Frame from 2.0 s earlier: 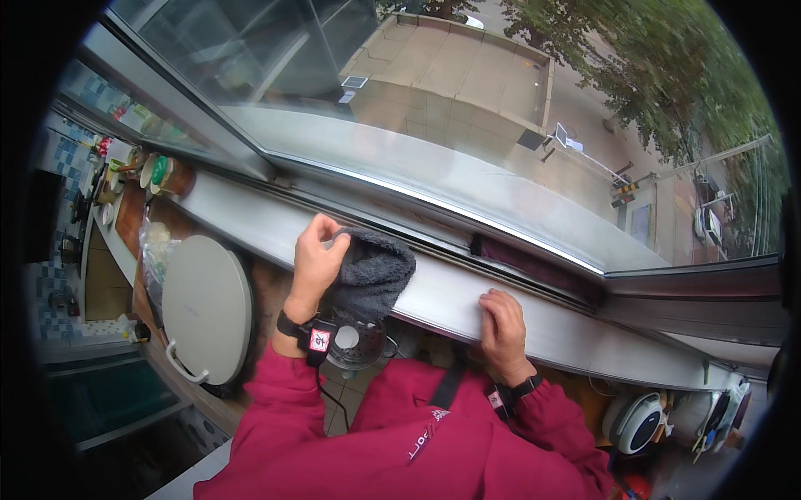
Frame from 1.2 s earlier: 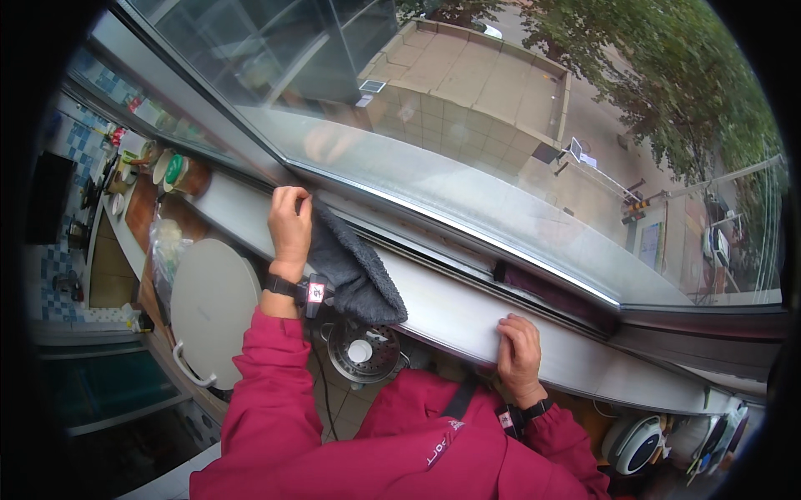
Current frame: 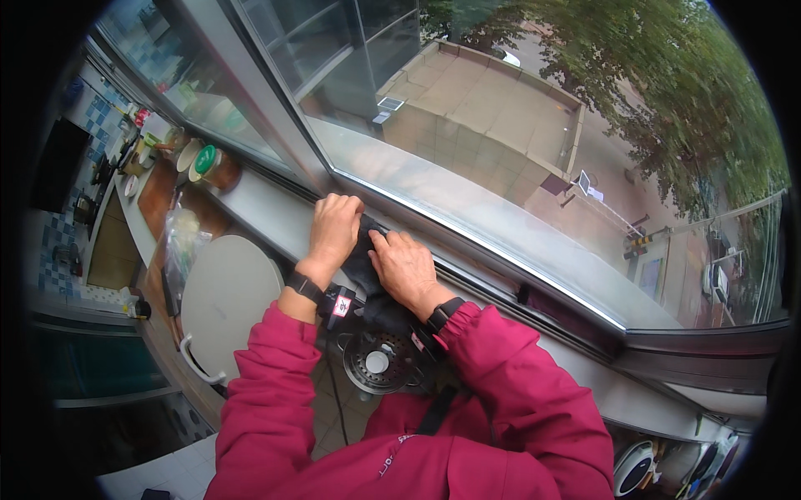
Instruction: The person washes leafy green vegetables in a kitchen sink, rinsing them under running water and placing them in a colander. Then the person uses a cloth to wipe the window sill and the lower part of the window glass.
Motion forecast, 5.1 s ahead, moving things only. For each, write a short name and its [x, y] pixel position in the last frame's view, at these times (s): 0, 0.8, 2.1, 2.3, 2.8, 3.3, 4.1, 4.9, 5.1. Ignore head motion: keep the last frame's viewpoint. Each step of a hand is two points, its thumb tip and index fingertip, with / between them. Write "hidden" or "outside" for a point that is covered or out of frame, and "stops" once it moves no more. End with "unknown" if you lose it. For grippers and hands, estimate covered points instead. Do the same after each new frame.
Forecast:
dark gray cloth: [369, 278] [384, 278] [385, 276] [386, 278] [374, 267] [376, 273] [425, 293] [384, 277] [367, 266]
left hand: [356, 216]/[358, 212] [373, 229]/[369, 223] [365, 226]/[367, 215] [365, 226]/[367, 223] [359, 228]/[364, 221] [354, 226]/[363, 219] [410, 259]/[415, 252] [359, 234]/[372, 225] [353, 230]/[362, 220]
right hand: [375, 256]/[374, 232] [394, 242]/[387, 221] [399, 236]/[390, 226] [398, 240]/[391, 227] [387, 258]/[386, 228] [391, 255]/[385, 230] [446, 282]/[438, 254] [395, 266]/[392, 234] [374, 252]/[377, 227]

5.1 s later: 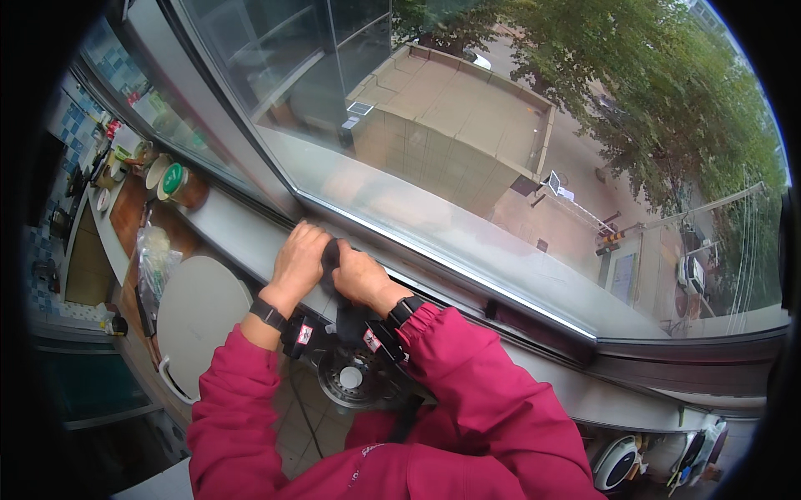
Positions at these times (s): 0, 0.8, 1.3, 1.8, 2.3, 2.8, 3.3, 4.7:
dark gray cloth: [334, 285] [405, 307] [456, 313] [464, 316] [456, 327] [455, 341] [454, 347] [466, 372]
left hand: [319, 249]/[327, 239] [391, 287]/[397, 277] [443, 309]/[447, 298] [453, 312]/[458, 302] [447, 312]/[457, 305] [430, 357]/[446, 352] [433, 354]/[440, 336] [421, 379]/[432, 381]
right hand: [340, 271]/[343, 245] [425, 306]/[417, 278] [472, 328]/[465, 301] [476, 331]/[475, 303] [469, 351]/[478, 311] [472, 367]/[479, 350] [480, 372]/[482, 369] [498, 385]/[508, 376]

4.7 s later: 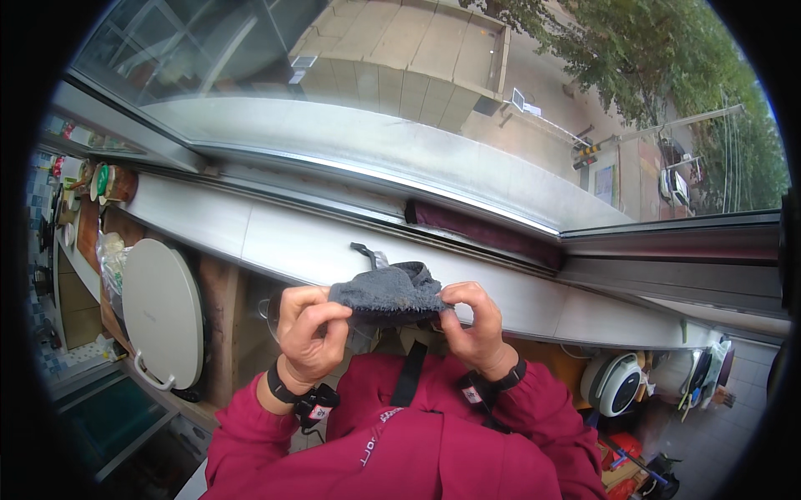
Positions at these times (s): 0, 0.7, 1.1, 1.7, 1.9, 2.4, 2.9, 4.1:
dark gray cloth: [389, 294] [391, 280] [385, 279] [392, 260] [393, 259] [399, 258] [411, 264] [410, 266]
long purple fabric roll: [486, 234] [486, 234] [486, 234] [486, 234] [486, 234] [486, 234] [486, 234] [506, 242]
left hand: [336, 309]/[343, 309] [357, 264]/[358, 258] [355, 252]/[356, 245] [372, 228]/[380, 214] [375, 228]/[383, 213] [380, 228]/[388, 215] [382, 234]/[395, 221] [377, 226]/[386, 215]
right hand: [441, 306]/[446, 293] [417, 287]/[422, 273] [414, 278]/[410, 264] [417, 243]/[399, 219] [416, 239]/[401, 216] [415, 275]/[417, 242] [436, 252]/[431, 227] [449, 246]/[443, 237]

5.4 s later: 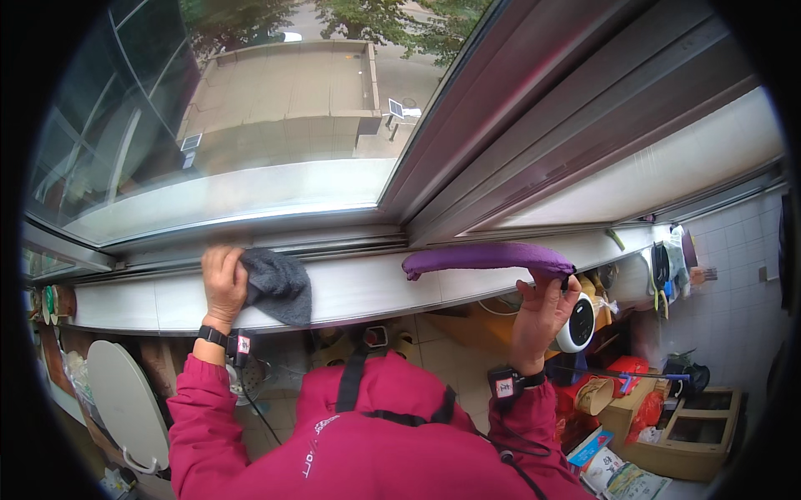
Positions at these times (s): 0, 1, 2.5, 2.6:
dark gray cloth: [278, 285] [278, 284] [258, 287] [256, 288]
right hand: [558, 283]/[564, 275] [404, 289]/[398, 280] [270, 265]/[261, 253] [270, 269]/[261, 253]

